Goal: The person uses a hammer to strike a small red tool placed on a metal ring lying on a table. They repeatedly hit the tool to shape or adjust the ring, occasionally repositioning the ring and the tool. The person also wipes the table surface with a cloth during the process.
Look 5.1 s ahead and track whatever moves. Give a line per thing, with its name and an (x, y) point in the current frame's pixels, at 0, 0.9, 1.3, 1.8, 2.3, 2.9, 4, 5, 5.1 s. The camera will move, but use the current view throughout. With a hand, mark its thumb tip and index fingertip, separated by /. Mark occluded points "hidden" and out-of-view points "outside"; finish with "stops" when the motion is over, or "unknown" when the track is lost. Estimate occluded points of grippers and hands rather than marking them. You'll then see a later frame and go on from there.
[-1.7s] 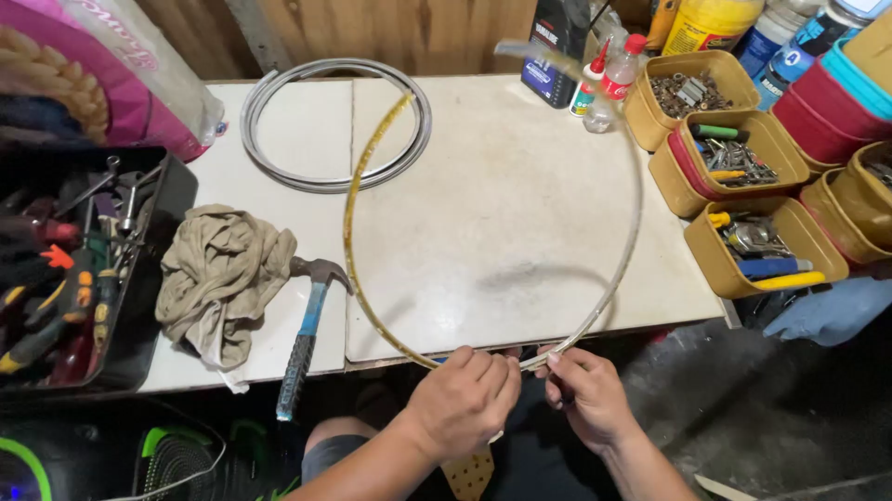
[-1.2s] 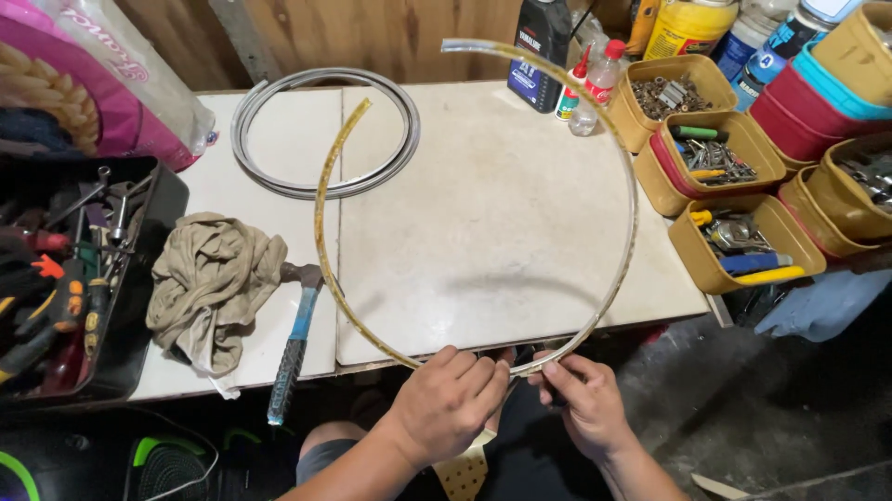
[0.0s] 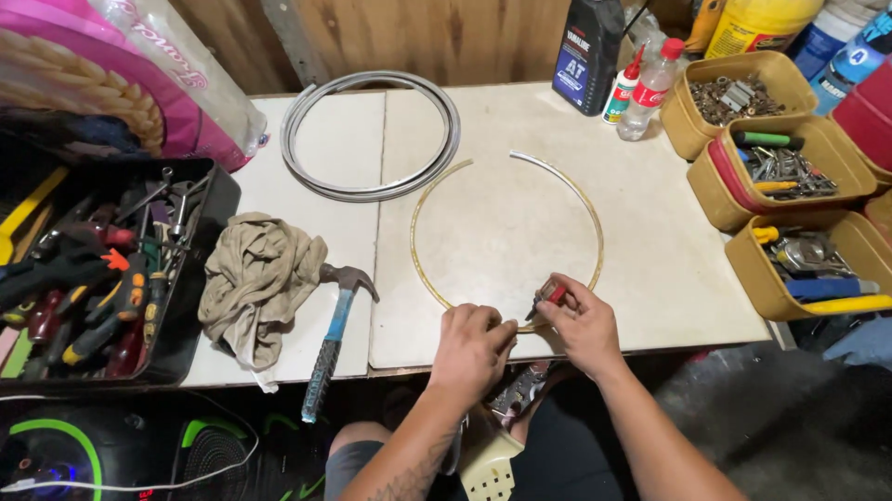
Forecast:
blue-handled claw hammer: (334, 334) (334, 334) (341, 330) (484, 341) (441, 332) (349, 332) stops
stubby red screwdriver: (548, 296) (535, 307) (530, 308) (526, 311) (525, 306) (524, 307) (556, 329) (525, 328) (517, 332)
left hand: (516, 337)/(513, 329) (460, 326)/(447, 310) (343, 348)/(336, 348) (495, 358)/(482, 332) (459, 340)/(447, 314) (410, 335)/(402, 338) (484, 353)/(491, 343) stops
right hand: (540, 307)/(554, 276) (520, 320)/(527, 298) (520, 323)/(524, 297) (518, 325)/(520, 319) (517, 324)/(519, 297) (521, 320)/(517, 300) (554, 338)/(556, 322) (522, 341)/(520, 318) (513, 342)/(511, 318)

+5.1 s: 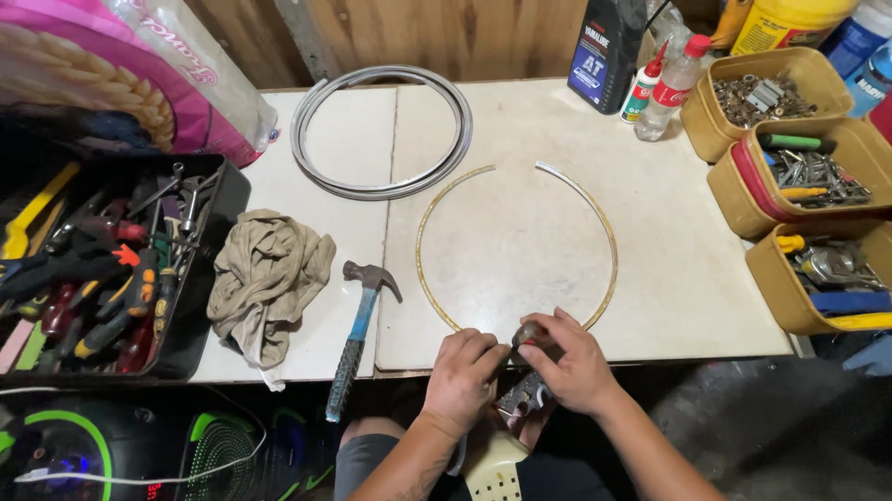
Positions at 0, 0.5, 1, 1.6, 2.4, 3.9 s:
gold open metal ring: (517, 257) (514, 263) (514, 263) (514, 263) (568, 261) (569, 260)
blue-handled claw hammer: (357, 334) (350, 340) (470, 387) (422, 348) (360, 325) (360, 325)
stubby red screwdriver: (527, 338) (521, 329) (520, 334) (526, 323) (522, 312) (535, 314)
left hand: (493, 360)/(506, 348) (348, 359)/(336, 351) (478, 415)/(472, 359) (429, 362)/(423, 327) (510, 339)/(508, 327) (514, 336)/(504, 343)
right hand: (522, 349)/(522, 324) (519, 344)/(517, 315) (517, 352)/(516, 331) (520, 339)/(522, 311) (511, 322)/(520, 307) (522, 319)/(536, 300)

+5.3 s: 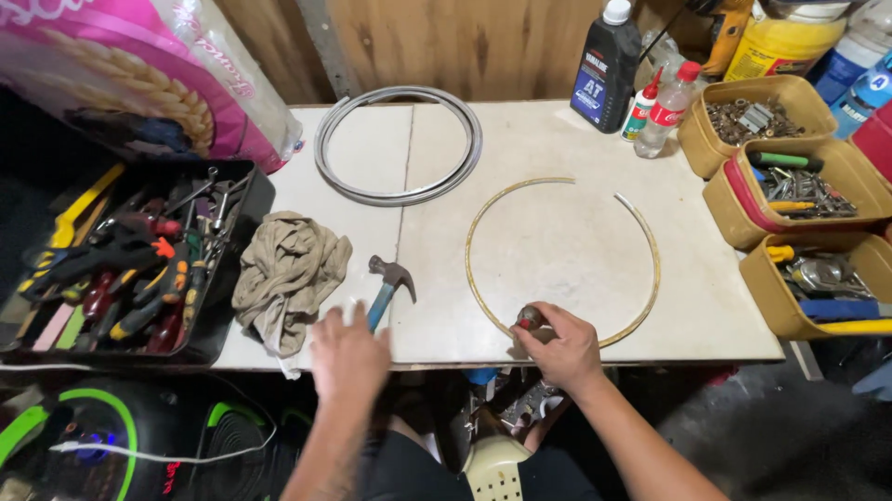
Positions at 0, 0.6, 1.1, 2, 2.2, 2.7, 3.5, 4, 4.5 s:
gold open metal ring: (563, 264) (563, 264) (563, 264) (578, 254) (580, 250) (614, 233) (747, 185) hidden hidden
blue-handled claw hammer: (372, 320) (458, 327) (485, 345) (375, 344) (350, 308) stops
stubby red screwdriver: (528, 320) (526, 322) (527, 323) (566, 284) (573, 277) (668, 255) outside hidden hidden
beige cloth rag: (290, 281) (290, 281) (290, 281) (290, 281) (290, 281) (283, 200) (738, 412) (497, 192) (675, 230)
left hand: (388, 335)/(360, 309) (468, 352)/(464, 301) (492, 370)/(483, 329) (371, 364)/(379, 374) (354, 310)/(347, 312) (255, 189)/(234, 153) (677, 373)/(702, 365) (511, 199)/(491, 176) (673, 244)/(665, 237)
right hand: (512, 330)/(524, 312) (511, 333)/(521, 327) (511, 334)/(521, 327) (552, 296)/(563, 277) (565, 286)/(578, 268) (660, 258)/(660, 244) outside/(886, 207) unknown

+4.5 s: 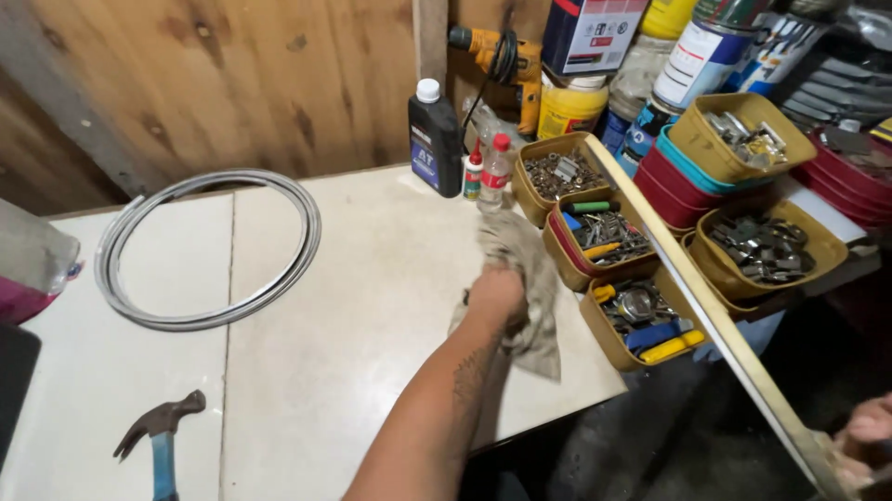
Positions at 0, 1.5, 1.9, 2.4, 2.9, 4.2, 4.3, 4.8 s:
blue-handled claw hammer: (163, 466) (180, 484) (209, 485) (296, 489) (317, 489) (321, 497) (319, 496) (336, 498)
stubby red screwdriver: hidden (390, 412) (401, 413) (400, 408) (401, 408) (386, 421) (387, 421) (387, 431)
beige cloth rag: (516, 289) (22, 499) stops
left hand: (516, 304)/(509, 297) outside/(182, 489) outside/(191, 483) outside/(284, 478) outside/(306, 486) outside/(310, 492) outside/(308, 492) outside

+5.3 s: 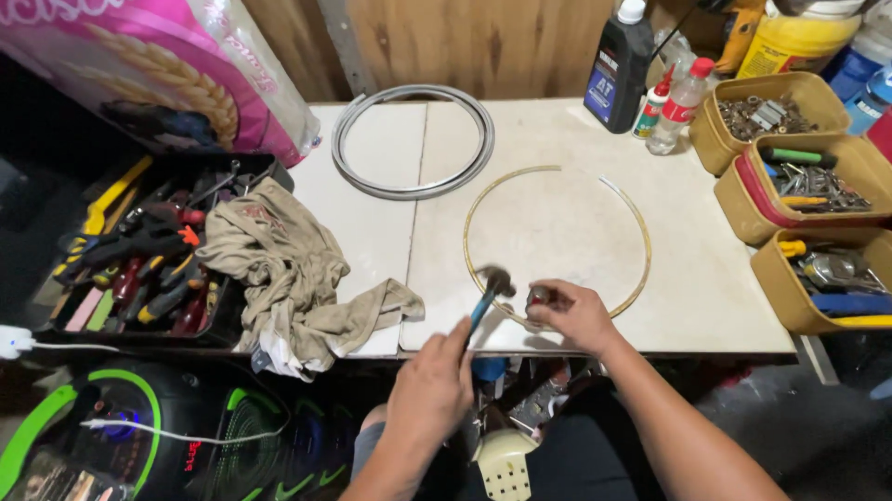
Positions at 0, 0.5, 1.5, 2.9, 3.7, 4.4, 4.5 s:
gold open metal ring: (557, 248) (557, 248) (574, 246) stops
blue-handled claw hammer: (471, 324) (455, 329) (415, 300) (415, 300) (435, 298) (425, 311) (425, 311)
stubby red screwdriver: (538, 298) (540, 305) (543, 297) (510, 293) (555, 288) (559, 295) (555, 295)
left hand: (471, 360)/(468, 317) (453, 356)/(453, 321) (494, 291)/(487, 296) (473, 288)/(467, 289) (459, 323)/(467, 312) (528, 332)/(538, 318) (529, 343)/(536, 319)
right hand: (527, 314)/(530, 292) (540, 305)/(540, 296) (527, 307)/(543, 290) (502, 305)/(512, 286) (551, 289)/(555, 274) (557, 300)/(557, 283) (554, 302)/(557, 284)

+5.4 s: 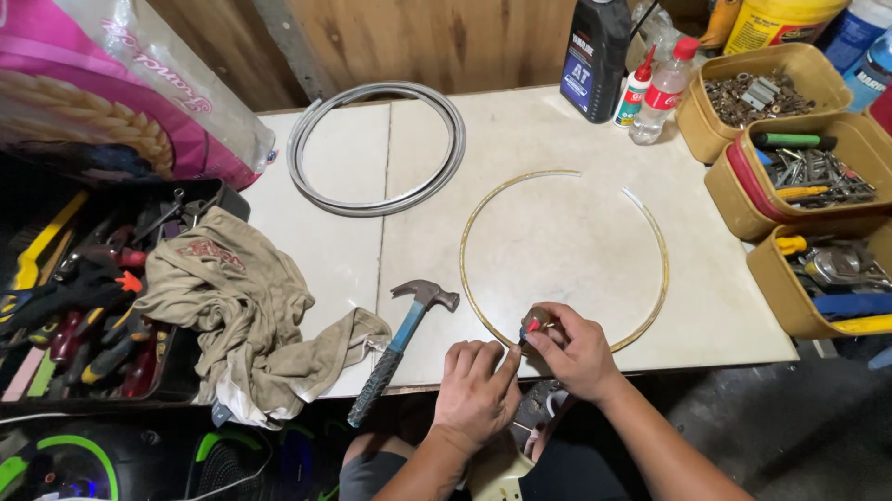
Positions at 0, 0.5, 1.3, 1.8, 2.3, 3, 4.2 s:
blue-handled claw hammer: (397, 344) (397, 344) (453, 368) (483, 372) (470, 376) (367, 358) (367, 358)
stubby red screwdriver: (532, 326) (529, 333) (526, 336) (533, 337) (524, 338) (525, 331) (572, 336)
left hand: (513, 376)/(518, 347) (405, 365)/(387, 338) (432, 427)/(447, 378) (454, 437)/(476, 383) (451, 424)/(457, 379) (434, 375)/(434, 369) (507, 341)/(504, 333)
right hand: (531, 336)/(534, 312) (522, 349)/(524, 326) (523, 356)/(523, 323) (526, 354)/(530, 344) (523, 350)/(522, 342) (519, 346)/(513, 313) (570, 345)/(576, 324)

